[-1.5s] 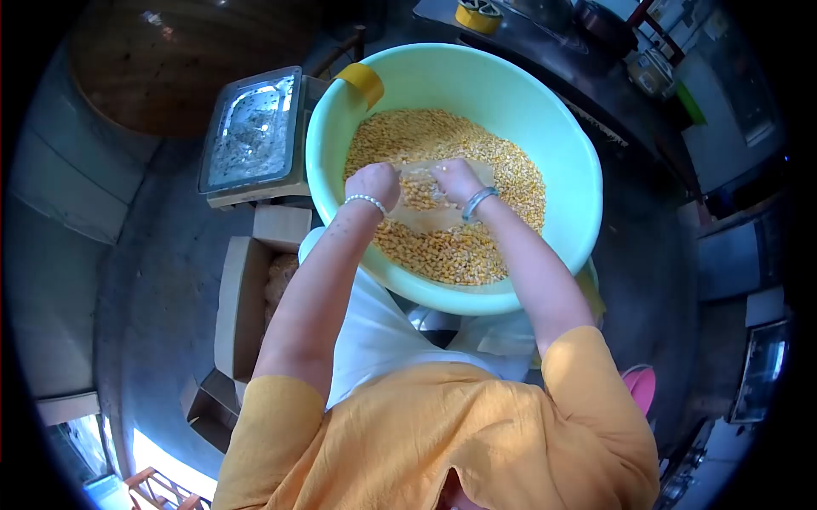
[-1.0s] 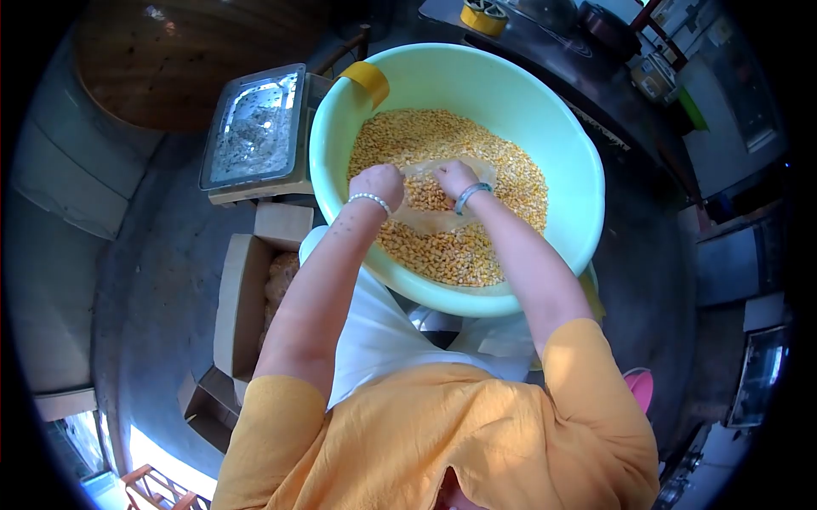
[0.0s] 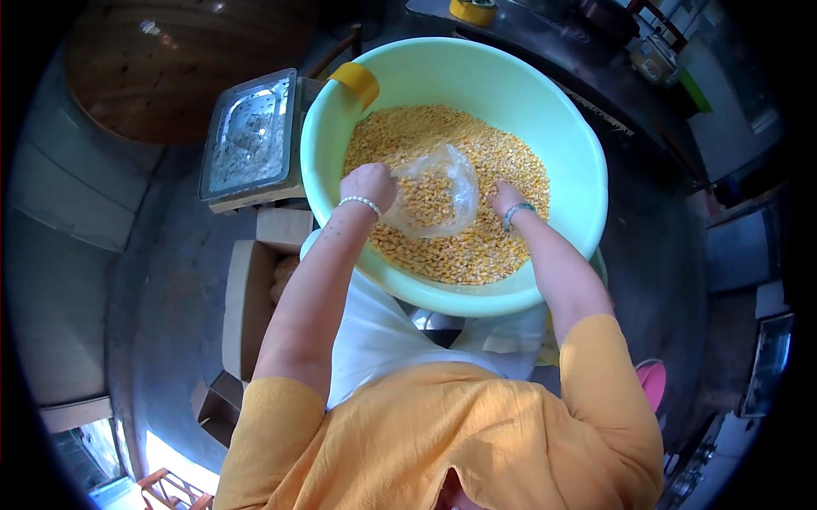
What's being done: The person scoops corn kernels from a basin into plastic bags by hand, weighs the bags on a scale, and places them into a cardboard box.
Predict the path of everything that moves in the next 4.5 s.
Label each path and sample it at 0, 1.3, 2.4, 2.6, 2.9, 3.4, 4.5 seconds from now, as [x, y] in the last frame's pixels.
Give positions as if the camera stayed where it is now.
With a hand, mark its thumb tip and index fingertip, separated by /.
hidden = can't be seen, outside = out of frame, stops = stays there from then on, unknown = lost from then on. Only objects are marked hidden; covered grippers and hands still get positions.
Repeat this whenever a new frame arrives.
left hand: [392, 179]/[381, 183] [384, 181]/[377, 183] [391, 182]/[382, 186] [400, 184]/[386, 188] [398, 162]/[382, 178] [398, 159]/[382, 179] [399, 167]/[384, 181]
right hand: [489, 194]/[494, 184] [450, 143]/[452, 158] [464, 192]/[464, 193] [471, 173]/[467, 169] [503, 166]/[503, 161] [471, 209]/[477, 206] [460, 145]/[460, 157]

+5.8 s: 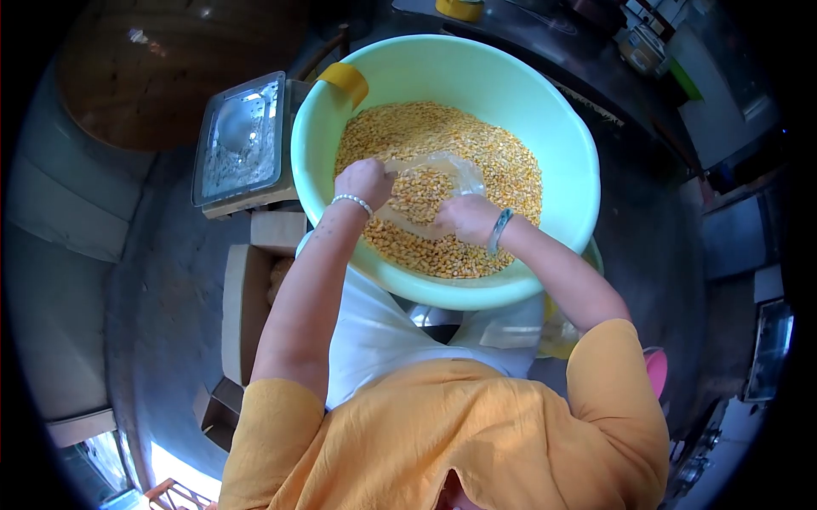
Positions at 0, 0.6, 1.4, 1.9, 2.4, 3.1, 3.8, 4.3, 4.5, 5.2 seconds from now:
right hand: [449, 226]/[441, 225] [490, 179]/[490, 174] [457, 199]/[463, 203] [487, 156]/[485, 164] [412, 169]/[413, 180] [444, 227]/[424, 231] [466, 198]/[471, 192] [459, 206]/[468, 210] [468, 198]/[475, 203] [412, 168]/[416, 179]

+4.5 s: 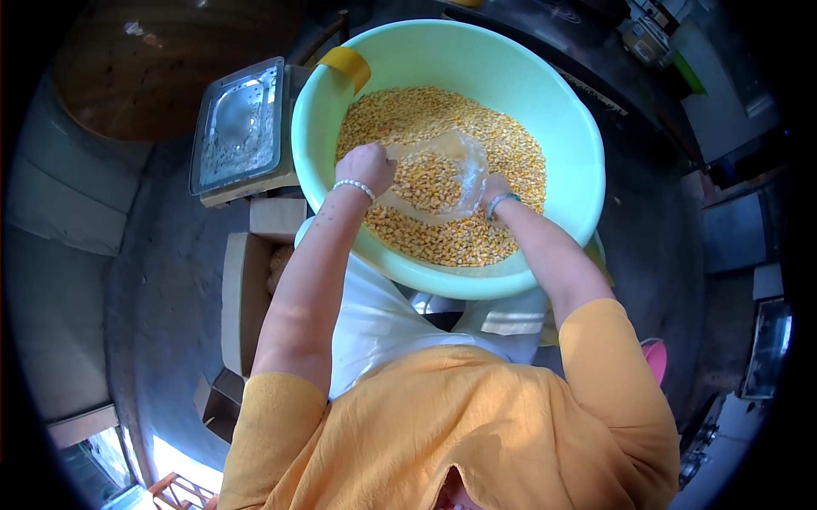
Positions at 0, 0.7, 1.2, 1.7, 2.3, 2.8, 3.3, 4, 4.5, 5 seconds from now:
right hand: [472, 184]/[479, 190] [417, 153]/[420, 165] [451, 158]/[450, 161] [445, 236]/[425, 234] [471, 182]/[469, 179] [479, 183]/[480, 179] [463, 198]/[474, 197] [480, 176]/[485, 183] [416, 161]/[428, 175] [408, 156]/[406, 157]

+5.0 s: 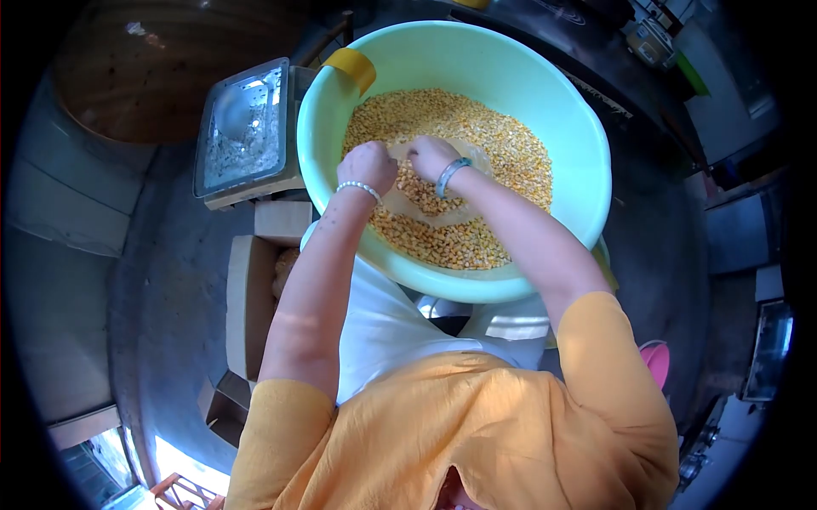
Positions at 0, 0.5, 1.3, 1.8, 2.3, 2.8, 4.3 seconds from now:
right hand: [415, 158]/[412, 160] [448, 210]/[433, 213] [471, 198]/[476, 200] [475, 191]/[484, 198] [485, 170]/[488, 180] [500, 145]/[497, 160] [409, 167]/[412, 171]

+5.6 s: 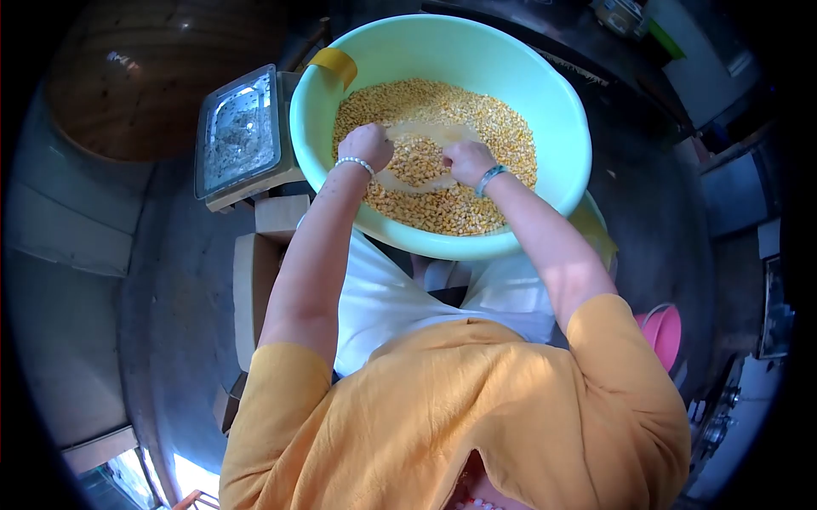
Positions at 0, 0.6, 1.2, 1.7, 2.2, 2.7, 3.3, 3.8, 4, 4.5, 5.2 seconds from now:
right hand: [451, 163]/[449, 163] [430, 187]/[434, 183] [427, 181]/[420, 178] [427, 174]/[411, 163] [476, 103]/[468, 100] [462, 166]/[468, 164] [467, 160]/[471, 162] [415, 138]/[426, 149] [394, 134]/[402, 140] [418, 143]/[402, 137] [476, 143]/[470, 138]

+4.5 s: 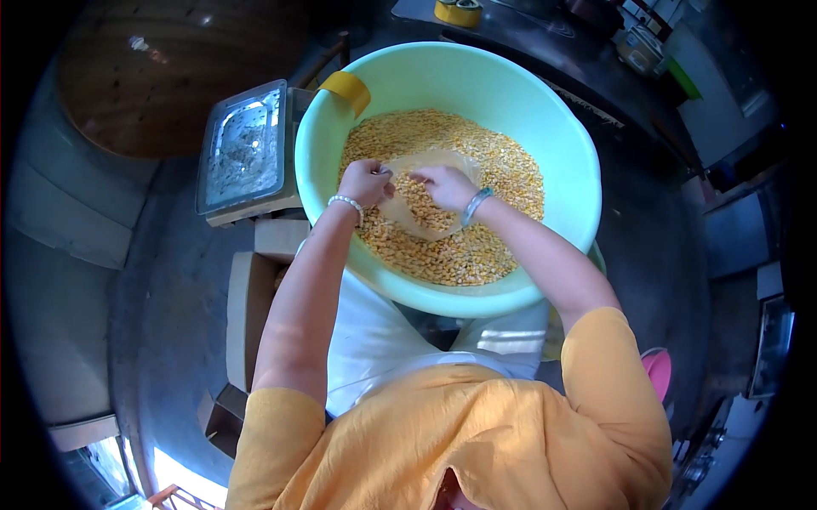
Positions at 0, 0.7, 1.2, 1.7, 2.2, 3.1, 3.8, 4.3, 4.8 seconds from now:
left hand: [390, 173]/[389, 180] [389, 183]/[378, 184] [397, 189]/[380, 184] [388, 187]/[375, 190] stops
right hand: [426, 186]/[410, 177] [486, 187]/[480, 181] [472, 217]/[477, 213] [476, 190]/[485, 199] [401, 179]/[410, 185] [428, 247]/[433, 243] [481, 210]/[476, 199] [473, 217]/[474, 213] [477, 197]/[482, 202]

